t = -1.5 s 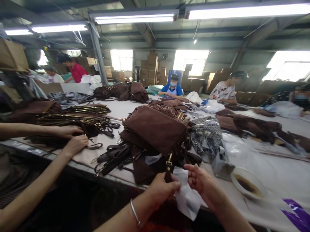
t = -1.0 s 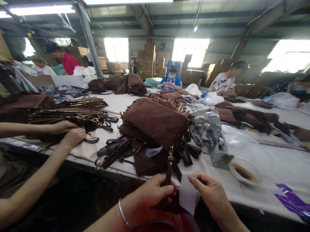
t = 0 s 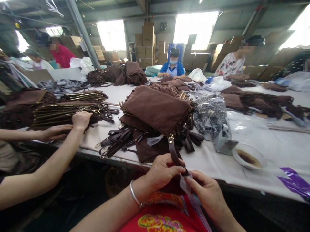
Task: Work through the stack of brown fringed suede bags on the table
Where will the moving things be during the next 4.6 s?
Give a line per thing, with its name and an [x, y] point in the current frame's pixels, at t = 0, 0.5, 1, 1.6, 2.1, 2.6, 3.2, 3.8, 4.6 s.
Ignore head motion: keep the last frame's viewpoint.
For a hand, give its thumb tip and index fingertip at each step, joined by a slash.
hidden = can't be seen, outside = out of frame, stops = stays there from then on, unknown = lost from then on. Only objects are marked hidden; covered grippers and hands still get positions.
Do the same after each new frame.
translucent plastic strap sleeve: [193, 198] [192, 200] [182, 187] [177, 171] [176, 161] [172, 163] [171, 168] [169, 159] [168, 163]
left hand: [185, 169]/[185, 165] [177, 148]/[179, 151] [177, 146]/[178, 149] [173, 141]/[174, 145] [172, 136]/[174, 143] [174, 133]/[174, 137] [178, 156]/[179, 161] [171, 153]/[174, 159] [157, 199]/[156, 200]
right hand: [185, 177]/[183, 176] [183, 181]/[181, 181] [178, 160]/[175, 160] [173, 143]/[172, 144] [172, 132]/[173, 133] [171, 164]/[170, 158] [174, 145]/[173, 149] [174, 129]/[174, 134] [173, 132]/[173, 136]

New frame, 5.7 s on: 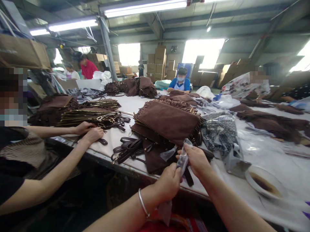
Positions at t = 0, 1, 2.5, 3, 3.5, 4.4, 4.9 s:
brown fringed suede bag with strap: [169, 121] [169, 128] [164, 126] [163, 125] [165, 128] [167, 131] [167, 131]
right hand: [183, 144]/[184, 150] [176, 156]/[181, 156] [244, 147]/[242, 152] [240, 166]/[242, 170] [223, 170]/[223, 176] [175, 171]/[180, 178] [176, 174]/[177, 180]

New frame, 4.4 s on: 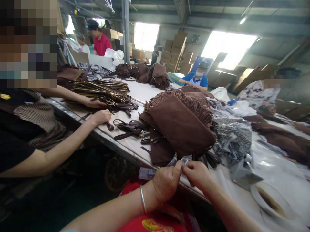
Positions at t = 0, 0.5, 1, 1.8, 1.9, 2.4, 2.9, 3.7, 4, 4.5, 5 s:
brown fringed suede bag with strap: [180, 126] [181, 126] [180, 129] [180, 131] [180, 131] [178, 131] [177, 131] stops
translucent plastic strap sleeve: [184, 163] [185, 165] [184, 171] [178, 172] [176, 172] [176, 175] [176, 174] [175, 176] stops
left hand: [177, 175]/[181, 164] [181, 171]/[181, 177] [182, 174]/[182, 180] [174, 177]/[173, 184] [174, 177]/[173, 187] [176, 178]/[175, 189] [176, 184]/[176, 192] [170, 181]/[171, 186] [173, 186]/[173, 188] [172, 186]/[173, 181] [176, 187]/[175, 191]
right hand: [182, 168]/[187, 177] [184, 171]/[183, 178] [183, 174]/[182, 180] [177, 179]/[176, 180] [176, 178]/[174, 178] [173, 177]/[174, 181] [176, 180]/[174, 181] [170, 183]/[171, 189] [172, 185]/[173, 192] [177, 191]/[172, 185] [176, 182]/[175, 187]

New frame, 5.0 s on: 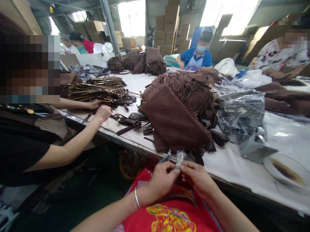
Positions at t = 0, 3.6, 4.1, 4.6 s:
brown fringed suede bag with strap: hidden [179, 90] [244, 34] [189, 86]
left hand: [180, 169]/[180, 173] [172, 85]/[170, 88] [235, 34]/[228, 31] [191, 114]/[187, 116]

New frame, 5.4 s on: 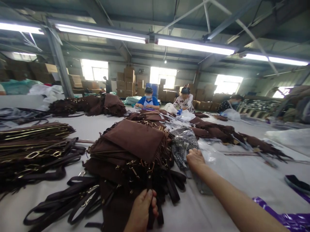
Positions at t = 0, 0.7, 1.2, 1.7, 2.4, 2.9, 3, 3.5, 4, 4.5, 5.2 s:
brown fringed suede bag with strap: [135, 139] [134, 139] [134, 139] [133, 140] [136, 144] [136, 146] [136, 146] [141, 151] [143, 149] stops
translucent plastic strap sleeve: hidden hidden [189, 160] [169, 219] outside outside outside outside outside outside outside
right hand: [190, 159]/[189, 162] [187, 157]/[187, 158] [193, 158]/[192, 160] [176, 208]/[175, 212] [168, 206]/[171, 216] outside outside outside outside outside/[177, 224] outside

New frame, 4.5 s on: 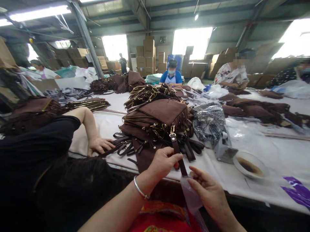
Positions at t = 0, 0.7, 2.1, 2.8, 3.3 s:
translucent plastic strap sleeve: [192, 197] [192, 197] [189, 181] [179, 162] [179, 153]
left hand: [183, 155]/[181, 159] [184, 156]/[180, 161] [183, 161]/[185, 163] [174, 137]/[174, 140] [171, 132]/[173, 134]
right hand: [189, 179]/[189, 167] [190, 177]/[187, 183] [188, 167]/[187, 159] [176, 149]/[173, 150] [176, 142]/[173, 142]

